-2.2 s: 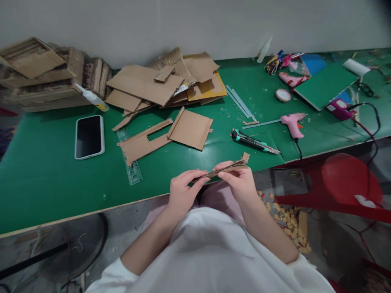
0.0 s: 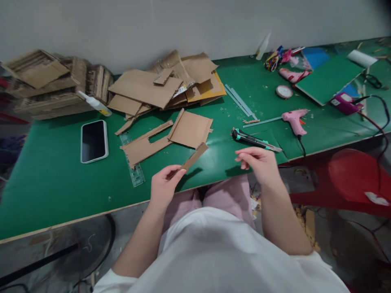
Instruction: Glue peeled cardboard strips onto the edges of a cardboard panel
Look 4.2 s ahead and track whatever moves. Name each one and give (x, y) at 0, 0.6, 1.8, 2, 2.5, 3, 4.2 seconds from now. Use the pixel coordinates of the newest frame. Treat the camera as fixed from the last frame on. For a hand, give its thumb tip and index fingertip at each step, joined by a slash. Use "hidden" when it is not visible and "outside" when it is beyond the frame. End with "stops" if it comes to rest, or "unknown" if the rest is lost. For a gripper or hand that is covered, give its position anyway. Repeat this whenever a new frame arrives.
narrow cardboard strip: (192, 159) (200, 161) (213, 168) (214, 173) (218, 174) (233, 169) (230, 177)
left hand: (184, 169)/(181, 168) (188, 170)/(186, 169) (214, 172)/(211, 165) (220, 175)/(222, 167) (223, 177)/(228, 169) (224, 171)/(231, 168) (223, 178)/(228, 176)

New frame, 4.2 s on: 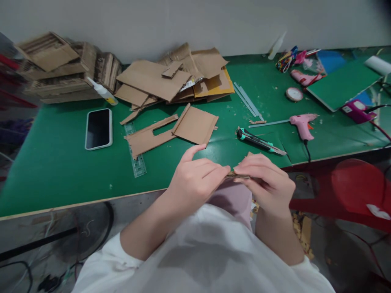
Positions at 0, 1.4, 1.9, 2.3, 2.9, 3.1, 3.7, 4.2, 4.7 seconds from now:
narrow cardboard strip: (233, 175) (220, 175) (212, 179) (212, 172) (219, 160) (220, 158) (226, 160) (229, 161) (226, 170)
left hand: (225, 175)/(231, 174) (207, 178)/(215, 174) (217, 187)/(216, 175) (220, 177)/(220, 172) (221, 168)/(223, 146) (222, 169)/(223, 146) (221, 171)/(227, 148) (223, 172)/(233, 156) (224, 175)/(227, 182)
right hand: (237, 179)/(236, 173) (237, 177)/(237, 172) (231, 179)/(228, 173) (224, 178)/(225, 171) (224, 163)/(227, 155) (224, 162)/(228, 155) (228, 162)/(230, 159) (228, 164)/(231, 164) (228, 169)/(228, 166)

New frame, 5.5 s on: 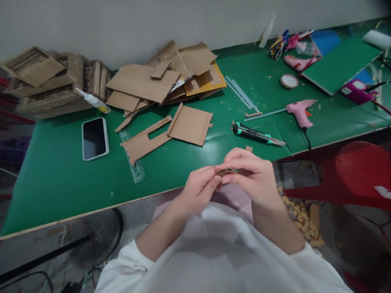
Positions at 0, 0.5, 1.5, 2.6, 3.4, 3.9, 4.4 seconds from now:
narrow cardboard strip: (225, 173) (228, 171) (201, 165) (222, 176) (221, 175) (221, 172) (223, 178)
left hand: (220, 177)/(223, 186) (220, 175)/(225, 179) (207, 175)/(198, 159) (205, 188)/(213, 180) (219, 181)/(217, 179) (216, 173)/(217, 178) (226, 172)/(231, 175)
right hand: (221, 177)/(219, 167) (221, 170)/(218, 166) (219, 167)/(211, 163) (238, 178)/(233, 170) (225, 177)/(223, 176) (226, 168)/(227, 168) (228, 156)/(226, 150)

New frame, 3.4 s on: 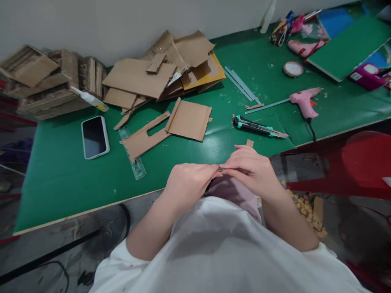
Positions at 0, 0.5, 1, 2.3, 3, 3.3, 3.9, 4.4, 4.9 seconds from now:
narrow cardboard strip: (220, 169) (221, 166) (223, 173) (215, 168) (209, 171) (211, 168) (212, 158) (210, 158) (228, 134)
left hand: (218, 176)/(217, 174) (216, 168)/(217, 173) (225, 167)/(231, 169) (207, 171)/(209, 168) (210, 175)/(210, 171) (204, 171)/(209, 167) (192, 153)/(198, 155) (189, 152)/(193, 153) (169, 123)/(161, 111)
right hand: (224, 171)/(222, 171) (225, 163)/(227, 163) (228, 150)/(226, 144) (225, 168)/(222, 165) (220, 171)/(214, 170) (222, 170)/(215, 166) (231, 160)/(231, 158) (228, 163)/(227, 162) (242, 141)/(239, 142)

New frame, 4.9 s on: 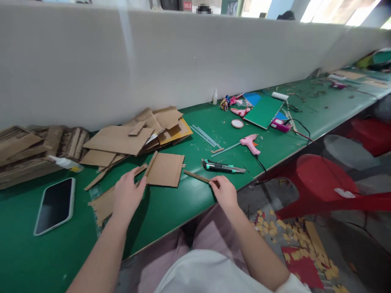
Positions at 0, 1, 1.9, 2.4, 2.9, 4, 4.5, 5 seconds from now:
square cardboard panel: (165, 169) (169, 169) (172, 173) (170, 194) (169, 197) (163, 199) stops
pink hot glue gun with glue stick: (249, 143) (249, 143) (254, 156) (212, 195) (203, 198) (192, 191) stops
left hand: (146, 175)/(140, 166) (156, 170)/(150, 160) (154, 176)/(151, 165) (152, 204)/(147, 189) (158, 198)/(155, 192) (202, 214)/(201, 205) (201, 215)/(201, 202) (201, 217)/(203, 205)
right hand: (211, 182)/(210, 183) (251, 151)/(253, 148) (253, 167)/(250, 160) (204, 206)/(204, 199) (193, 211)/(192, 198) (210, 211)/(208, 180) (228, 195)/(226, 190) (231, 192)/(228, 190)

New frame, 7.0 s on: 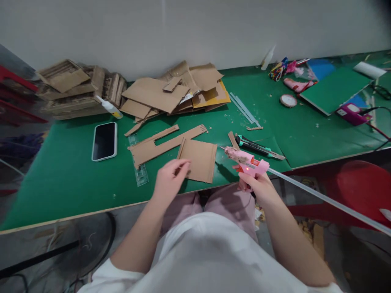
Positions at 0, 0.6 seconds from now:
left hand: (189, 166)/(191, 163) (184, 158)/(184, 156)
right hand: (239, 172)/(235, 167) (239, 178)/(239, 180)

